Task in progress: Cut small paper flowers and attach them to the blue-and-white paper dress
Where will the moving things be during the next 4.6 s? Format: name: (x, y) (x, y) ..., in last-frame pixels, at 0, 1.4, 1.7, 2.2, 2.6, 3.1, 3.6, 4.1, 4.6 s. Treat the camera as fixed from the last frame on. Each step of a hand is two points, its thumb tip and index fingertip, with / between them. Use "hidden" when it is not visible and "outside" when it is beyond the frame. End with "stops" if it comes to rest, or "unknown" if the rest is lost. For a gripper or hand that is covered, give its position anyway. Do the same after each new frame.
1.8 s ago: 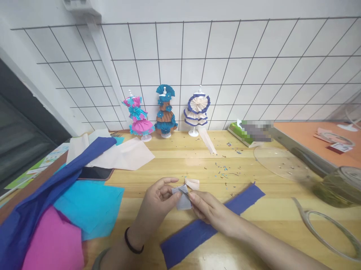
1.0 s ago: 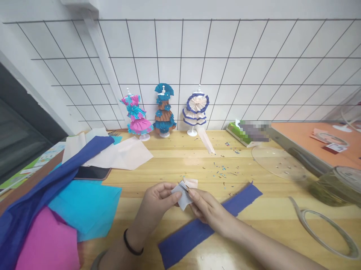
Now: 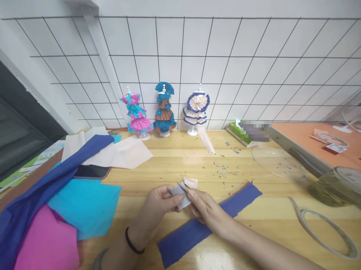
right hand: (189, 190)/(182, 211) (190, 190)/(192, 211) (190, 190)/(193, 212) (191, 188)/(191, 209) stops

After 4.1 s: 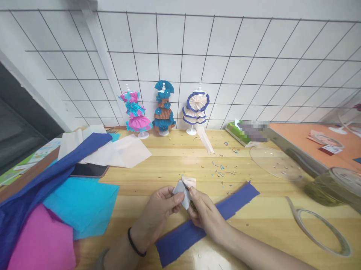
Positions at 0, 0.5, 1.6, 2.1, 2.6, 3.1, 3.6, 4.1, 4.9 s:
left hand: (184, 195)/(185, 199) (185, 195)/(187, 198) (183, 195)/(181, 200) (181, 193)/(178, 200) (178, 193)/(173, 200) (179, 192)/(175, 198) (177, 190)/(172, 195) (176, 189)/(173, 192) (177, 188)/(178, 189)

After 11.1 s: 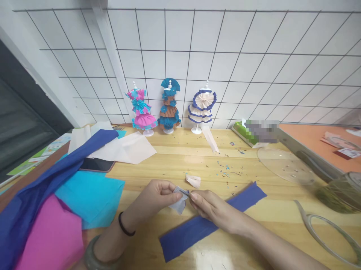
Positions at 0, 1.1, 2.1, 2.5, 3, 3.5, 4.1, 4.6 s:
small folded white-and-blue paper piece: (180, 200) (179, 199) (179, 192) stops
left hand: (182, 196)/(184, 199) (180, 193)/(178, 194) (180, 187)/(180, 181) (183, 192)/(180, 178) stops

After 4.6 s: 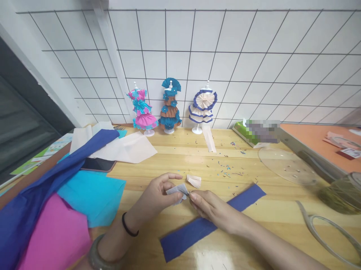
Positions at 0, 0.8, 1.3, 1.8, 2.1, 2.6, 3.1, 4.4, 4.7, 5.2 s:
small folded white-and-blue paper piece: (178, 191) (178, 191) (180, 192) (179, 192) (180, 192) (184, 197) (186, 195) (187, 196) stops
small metal thread snips: (187, 194) (187, 195) (187, 190) (186, 191) (186, 191) (188, 190) (188, 189) (188, 187) stops
left hand: (183, 194)/(183, 179) (183, 194)/(183, 181) (183, 191)/(181, 179) (183, 191)/(181, 178) (183, 191)/(180, 178) (186, 193)/(182, 179) (186, 192)/(184, 190) (187, 192)/(187, 193) stops
right hand: (191, 193)/(202, 212) (191, 194)/(202, 211) (192, 190)/(200, 208) (191, 192)/(199, 209) (191, 191)/(199, 210) (192, 189)/(199, 207) (193, 188)/(196, 206) stops

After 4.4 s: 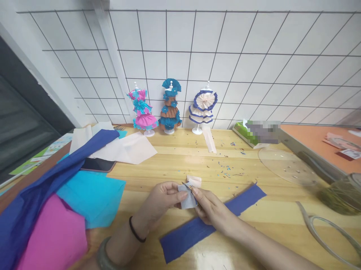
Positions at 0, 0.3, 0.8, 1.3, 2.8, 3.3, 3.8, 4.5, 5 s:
left hand: (187, 192)/(188, 193) (186, 188)/(187, 195) (187, 189)/(187, 196) (188, 190)/(191, 196) (188, 191)/(186, 199) stops

